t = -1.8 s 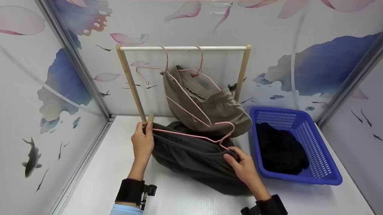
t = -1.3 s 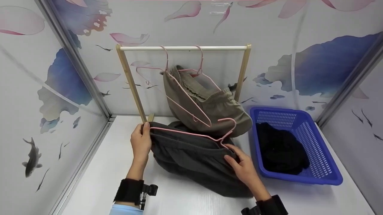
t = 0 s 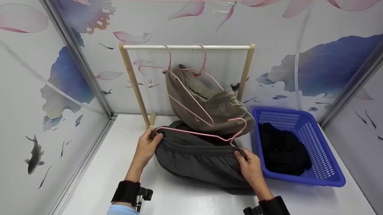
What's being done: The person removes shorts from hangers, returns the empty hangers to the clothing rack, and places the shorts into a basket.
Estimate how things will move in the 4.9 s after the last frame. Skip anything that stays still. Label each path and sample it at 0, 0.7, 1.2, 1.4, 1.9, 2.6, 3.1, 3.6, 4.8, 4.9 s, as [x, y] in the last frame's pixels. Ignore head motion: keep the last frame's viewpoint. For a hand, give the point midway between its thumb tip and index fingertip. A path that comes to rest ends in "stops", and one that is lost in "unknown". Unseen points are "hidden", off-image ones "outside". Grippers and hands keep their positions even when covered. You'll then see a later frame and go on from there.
pink wire hanger: [217, 144] [216, 147] [217, 146] [216, 145] [219, 142] [218, 139] [217, 139] [215, 140] [207, 150] [206, 150]
left hand: [165, 133] [168, 142] [166, 143] [168, 144] [171, 140] [173, 135] [177, 133] [193, 131] [203, 141] [203, 141]
right hand: [236, 152] [236, 154] [238, 152] [237, 151] [238, 150] [237, 147] [236, 147] [234, 146] [230, 148] [230, 149]

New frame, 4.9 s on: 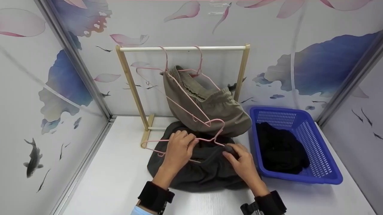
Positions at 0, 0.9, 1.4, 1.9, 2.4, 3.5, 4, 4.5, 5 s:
pink wire hanger: [204, 150] [195, 149] [192, 149] [189, 148] [185, 147] [180, 145] [180, 145] stops
left hand: [200, 141] [189, 141] [185, 140] [181, 139] [177, 137] [172, 136] stops
right hand: [227, 149] [228, 150] [230, 150] [234, 149] [237, 149] [242, 149] [245, 150] [246, 153] [248, 155]

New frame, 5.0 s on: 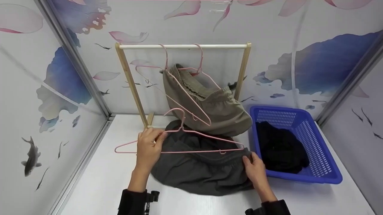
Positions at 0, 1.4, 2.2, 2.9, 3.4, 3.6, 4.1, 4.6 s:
pink wire hanger: [181, 141] [193, 147] [201, 147] [211, 141] [214, 138] [214, 138] [214, 138] [216, 130]
left hand: [171, 134] [184, 137] [190, 134] [189, 133] [191, 133] [191, 132] [191, 133] [191, 136]
right hand: [248, 154] [243, 155] [253, 159] [262, 157] [266, 156] [266, 156] [266, 155] [267, 152]

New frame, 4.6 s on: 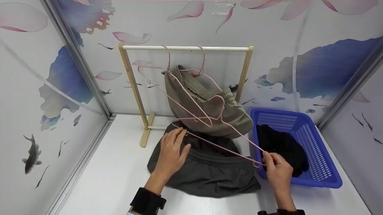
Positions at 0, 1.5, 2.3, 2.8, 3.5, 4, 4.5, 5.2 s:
pink wire hanger: [217, 132] [212, 100] [205, 89] [201, 86] [199, 88] stops
left hand: [191, 137] [187, 129] [185, 127] [184, 127] [183, 129] [184, 133] [184, 135] [183, 142]
right hand: [267, 154] [263, 129] [255, 117] [249, 112] [243, 113] [244, 118] [248, 130] [236, 152]

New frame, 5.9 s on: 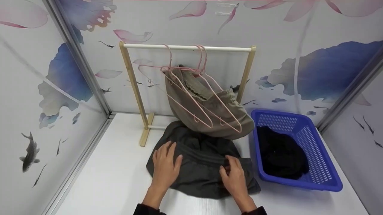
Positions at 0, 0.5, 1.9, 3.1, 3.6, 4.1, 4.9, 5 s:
dark gray shorts: [201, 165] [201, 165] [203, 171] [208, 173] [209, 170] [209, 170] [211, 171] [213, 171]
left hand: [182, 149] [179, 151] [181, 156] [178, 156] [181, 158] [192, 163] [199, 171] [200, 171]
right hand: [226, 161] [215, 159] [217, 175] [238, 164] [216, 166] [204, 172] [211, 170] [213, 170]

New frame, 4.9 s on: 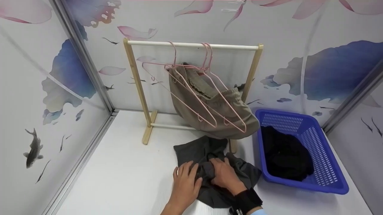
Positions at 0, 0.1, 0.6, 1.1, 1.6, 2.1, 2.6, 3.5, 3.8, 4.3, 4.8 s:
dark gray shorts: [214, 170] [216, 171] [221, 173] [237, 170] [271, 155] [287, 147] [284, 149] [284, 156] stops
left hand: [202, 170] [203, 170] [205, 169] [211, 168] [217, 165] [224, 163] [230, 164] [225, 165] [222, 165] [218, 167] [217, 163]
right hand: [214, 170] [216, 169] [228, 165] [251, 157] [289, 148] [308, 140] [303, 146] [285, 157] [282, 154] [281, 146] [276, 124]

